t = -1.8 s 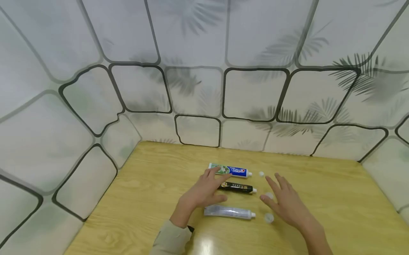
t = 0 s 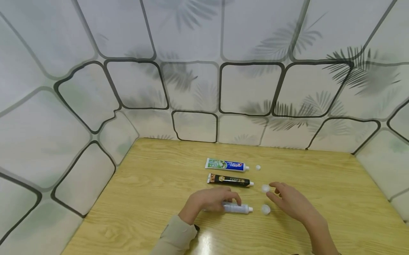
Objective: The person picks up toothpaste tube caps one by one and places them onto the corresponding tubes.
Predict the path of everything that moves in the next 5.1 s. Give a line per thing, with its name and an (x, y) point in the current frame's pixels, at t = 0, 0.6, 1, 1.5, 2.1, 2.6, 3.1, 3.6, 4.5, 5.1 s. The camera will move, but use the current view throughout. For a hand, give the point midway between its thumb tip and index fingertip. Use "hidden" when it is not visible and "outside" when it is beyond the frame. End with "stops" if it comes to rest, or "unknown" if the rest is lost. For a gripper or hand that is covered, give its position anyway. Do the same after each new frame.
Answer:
silver toothpaste tube: (229, 208) (229, 208) (231, 210) (234, 206) (235, 200) (232, 200) (228, 199) (225, 193) (224, 194) (228, 200)
white toothpaste cap: (265, 210) (265, 210) (265, 210) (265, 210) (265, 210) (265, 210) (265, 209) (265, 207) (263, 186) (265, 188)
left hand: (231, 208) (233, 210) (232, 209) (236, 205) (242, 196) (241, 192) (240, 188) (236, 179) (235, 182) (239, 192)
right hand: (266, 190) (273, 189) (270, 191) (268, 207) (265, 210) (265, 210) (264, 210) (263, 210) (260, 188) (261, 191)

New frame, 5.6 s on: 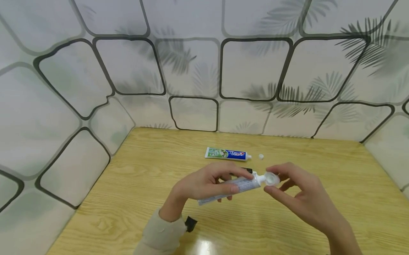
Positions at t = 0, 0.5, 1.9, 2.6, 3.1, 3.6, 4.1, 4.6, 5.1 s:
white toothpaste cap: (272, 179) (272, 182) (266, 187) (266, 187) (263, 183) stops

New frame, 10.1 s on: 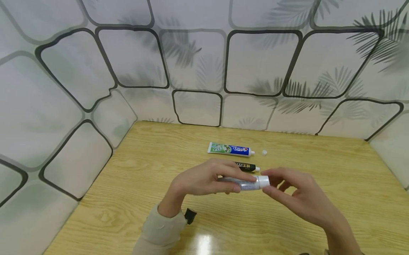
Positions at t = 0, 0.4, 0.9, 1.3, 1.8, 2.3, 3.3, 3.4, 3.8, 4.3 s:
silver toothpaste tube: (229, 185) (229, 185) (228, 184) (229, 184) (229, 185) (233, 187) (235, 189) (235, 188) (237, 185) (250, 174)
white toothpaste cap: (265, 181) (263, 182) (263, 181) (263, 180) (263, 180) (266, 182) (272, 185) (271, 185) (271, 179) (285, 167)
left hand: (246, 185) (247, 186) (245, 184) (246, 186) (246, 186) (252, 189) (254, 187) (254, 186) (250, 184) (233, 176)
right hand: (262, 184) (262, 180) (261, 183) (260, 181) (261, 178) (263, 177) (268, 178) (267, 180) (270, 177) (284, 166)

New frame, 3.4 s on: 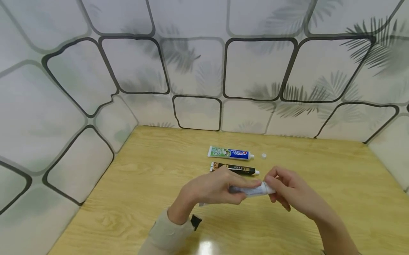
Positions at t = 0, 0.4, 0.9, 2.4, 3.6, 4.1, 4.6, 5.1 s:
silver toothpaste tube: (235, 191) (237, 188) (249, 177) (245, 176) (239, 197) stops
white toothpaste cap: (270, 188) (270, 182) (284, 170) (275, 178) (266, 199) stops
left hand: (253, 189) (249, 187) (233, 180) (230, 173) (224, 193) stops
right hand: (266, 183) (269, 180) (282, 168) (272, 178) (262, 200) (264, 202) (263, 203) (272, 195)

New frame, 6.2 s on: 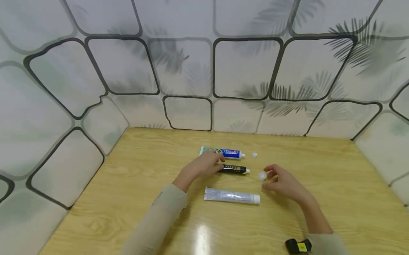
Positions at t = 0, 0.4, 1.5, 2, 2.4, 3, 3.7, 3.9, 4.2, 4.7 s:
black toothpaste tube: (227, 169) (227, 169) (223, 167) (219, 164) (218, 163) (222, 167) (220, 167) (221, 168) stops
white toothpaste cap: (263, 176) (263, 175) (261, 176) (261, 176) (269, 166) (259, 167) (258, 168) (257, 168) (256, 170) (254, 171)
left hand: (224, 164) (225, 168) (220, 168) (215, 165) (214, 165) (218, 170) (216, 169) (216, 171) stops
right hand: (263, 177) (260, 174) (257, 177) (257, 177) (265, 167) (256, 168) (259, 171) (257, 171) (254, 172) (252, 173)

